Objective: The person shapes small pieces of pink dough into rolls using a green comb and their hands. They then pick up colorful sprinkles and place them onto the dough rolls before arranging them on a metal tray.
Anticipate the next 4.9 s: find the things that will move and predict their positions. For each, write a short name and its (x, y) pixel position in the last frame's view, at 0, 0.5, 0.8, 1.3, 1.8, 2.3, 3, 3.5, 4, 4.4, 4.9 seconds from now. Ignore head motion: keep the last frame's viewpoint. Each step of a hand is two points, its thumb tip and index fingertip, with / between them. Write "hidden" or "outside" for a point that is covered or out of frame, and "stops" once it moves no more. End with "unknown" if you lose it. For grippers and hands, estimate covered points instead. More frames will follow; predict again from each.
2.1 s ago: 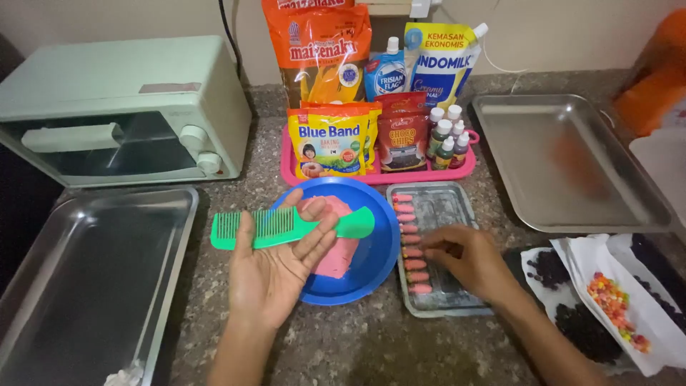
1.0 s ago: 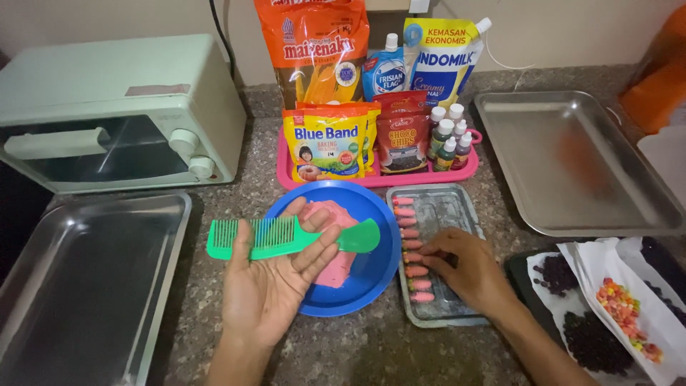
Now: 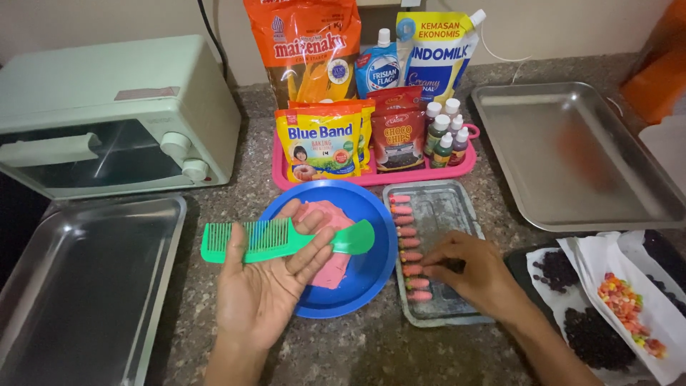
green plastic comb: (287, 240) (287, 241) (287, 241) (287, 240) (286, 240) (286, 239) (270, 230) (257, 223) (261, 225) (252, 222) (282, 233)
small pink dough roll: hidden hidden hidden hidden hidden hidden hidden hidden hidden (341, 232) (273, 276)
left hand: (237, 222)/(299, 203) (238, 222)/(299, 204) (238, 222)/(300, 203) (237, 221)/(298, 203) (235, 223)/(298, 203) (236, 222)/(298, 204) (219, 223)/(273, 194) (206, 219)/(254, 186) (213, 220)/(257, 187) (205, 219)/(245, 184) (243, 222)/(286, 193)
right hand: (426, 269)/(420, 266) (421, 271)/(419, 268) (422, 267)/(419, 269) (425, 282)/(425, 273) (424, 284)/(423, 274) (422, 282)/(424, 277) (411, 252)/(402, 248) (327, 238)/(331, 224) (338, 235)/(337, 231) (335, 238)/(333, 223) (277, 279)/(272, 277)

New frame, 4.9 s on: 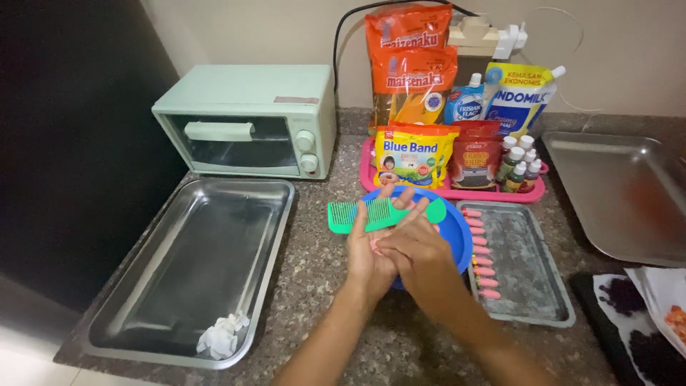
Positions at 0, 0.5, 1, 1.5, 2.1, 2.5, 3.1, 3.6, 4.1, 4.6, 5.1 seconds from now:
green plastic comb: (386, 214) (394, 216) (391, 215) (403, 222) (459, 252) (514, 276) (543, 300) (511, 291) (554, 310) (546, 308) (549, 316)
small pink dough roll: (377, 246) (379, 247) (380, 249) (387, 257) hidden hidden hidden hidden hidden hidden hidden
left hand: (361, 200)/(392, 185) (373, 204)/(401, 185) (371, 200)/(405, 183) (379, 206)/(413, 194) (398, 240)/(460, 208) (469, 262)/(466, 213) (478, 265)/(538, 246) (469, 269)/(521, 246) (482, 276)/(550, 259) (489, 290)/(568, 270) (480, 291)/(555, 268)
right hand: (384, 245)/(379, 244) (384, 245)/(380, 243) (383, 247)/(380, 241) (407, 262)/(385, 254) (401, 230)/(381, 179) (441, 230)/(479, 194) (494, 283)/(492, 230) (447, 275)/(499, 243) (497, 290)/(518, 241) (503, 287)/(530, 242) (518, 269)/(535, 222)

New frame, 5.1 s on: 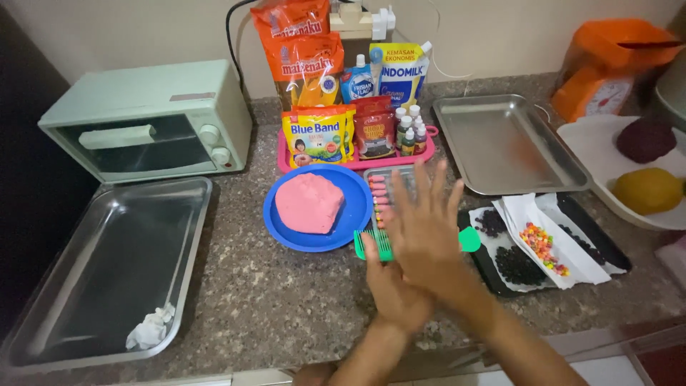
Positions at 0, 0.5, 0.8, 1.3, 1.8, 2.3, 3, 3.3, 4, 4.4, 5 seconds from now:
green plastic comb: (416, 243) (423, 248) (429, 254) (439, 260) (428, 256) (428, 258) (454, 273) (462, 273) (487, 255) (516, 261) (523, 280)
small pink dough roll: hidden hidden hidden hidden (423, 247) (423, 256) hidden hidden (490, 242) (505, 245) (514, 261)
left hand: (364, 236)/(418, 205) (374, 239)/(425, 207) (384, 244)/(443, 219) (408, 245)/(460, 239) (411, 239)/(444, 221) (404, 239)/(439, 222) (428, 251)/(499, 264) (440, 250)/(485, 256) (470, 227)/(509, 247) (497, 231)/(515, 254) (504, 242)/(545, 261)
right hand: (385, 210)/(394, 171) (392, 236)/(384, 191) (409, 208)/(402, 168) (417, 185)/(419, 147) (444, 203)/(425, 189) (421, 258)/(420, 249) (438, 197)/(421, 199) (445, 184)/(416, 195) (493, 244)/(491, 232) (576, 226)/(570, 220) (566, 265)/(552, 258)

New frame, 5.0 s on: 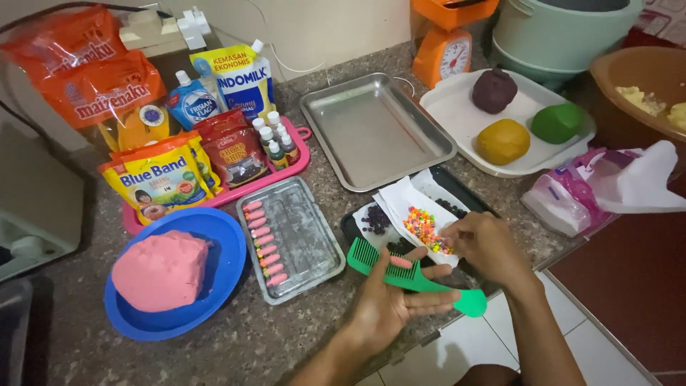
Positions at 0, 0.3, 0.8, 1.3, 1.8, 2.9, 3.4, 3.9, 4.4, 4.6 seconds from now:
left hand: (385, 247)/(429, 251) (385, 249)/(413, 269) (387, 252)/(430, 254) (386, 251)/(420, 266) (385, 252)/(415, 267) (383, 248)/(407, 271) (384, 247)/(407, 270) (383, 235)/(425, 251) (380, 232)/(429, 244) (385, 236)/(428, 249)
right hand: (453, 241)/(439, 237) (454, 242)/(442, 240) (455, 237)/(448, 243) (445, 232)/(438, 236) (443, 227)/(438, 232) (433, 228)/(425, 232) (428, 216)/(427, 223) (408, 221)/(415, 242) (427, 204)/(426, 207) (430, 204)/(423, 207)

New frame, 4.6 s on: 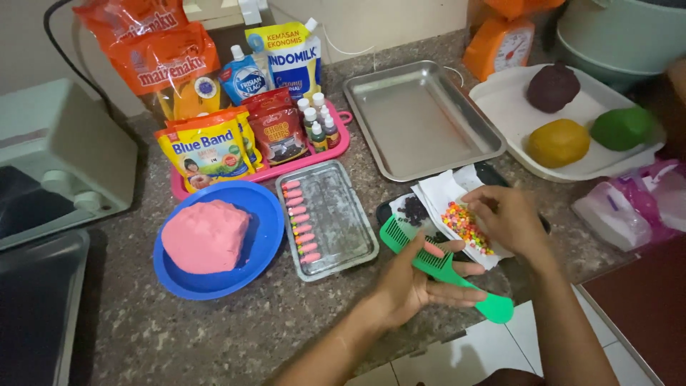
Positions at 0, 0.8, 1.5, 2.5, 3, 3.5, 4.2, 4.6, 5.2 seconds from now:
green plastic comb: (443, 269) (444, 267) (443, 266) (442, 268) (436, 267) (440, 268) (439, 268) (426, 257) (411, 252)
small pink dough roll: (433, 249) (434, 247) (433, 247) (434, 250) (432, 250) (429, 250) (427, 249) (420, 241) (415, 239)
left hand: (425, 228)/(468, 247) (425, 227)/(449, 253) (427, 227)/(460, 249) (422, 226)/(464, 232) (417, 229)/(431, 230) (420, 233)/(454, 251) (418, 234)/(460, 244) (404, 229)/(428, 239) (400, 229)/(428, 240)
right hand: (472, 202)/(463, 204) (458, 204)/(454, 207) (455, 205)/(455, 205) (425, 238)/(431, 244) (422, 245)/(420, 240) (465, 210)/(456, 214) (459, 220)/(456, 225) (433, 234)/(430, 235) (411, 236)/(408, 240)

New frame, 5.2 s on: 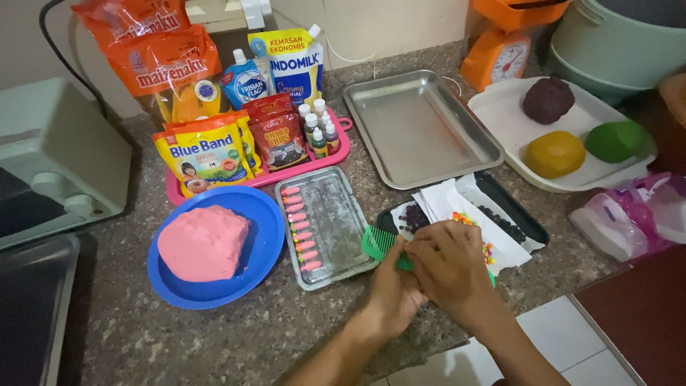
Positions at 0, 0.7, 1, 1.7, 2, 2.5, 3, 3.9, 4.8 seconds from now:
green plastic comb: (412, 261) (413, 261) (416, 262) (422, 260) (424, 260) (425, 261) (400, 255) (348, 278) (316, 266)
small pink dough roll: (417, 248) (411, 245) (415, 248) (411, 248) (411, 248) (415, 249) (397, 242) (347, 234) (313, 184)
left hand: (401, 237)/(429, 249) (398, 234)/(427, 250) (402, 237)/(423, 254) (400, 239)/(416, 253) (401, 239)/(419, 254) (401, 241)/(418, 254) (383, 233)/(407, 246) (311, 255)/(362, 242) (282, 248)/(324, 238)
right hand: (414, 246)/(411, 249) (415, 260)/(405, 252) (410, 255)/(418, 250) (410, 255)/(408, 251) (410, 253)/(411, 247) (410, 256)/(403, 237) (403, 252)/(397, 233) (354, 241)/(348, 231) (315, 183)/(315, 178)

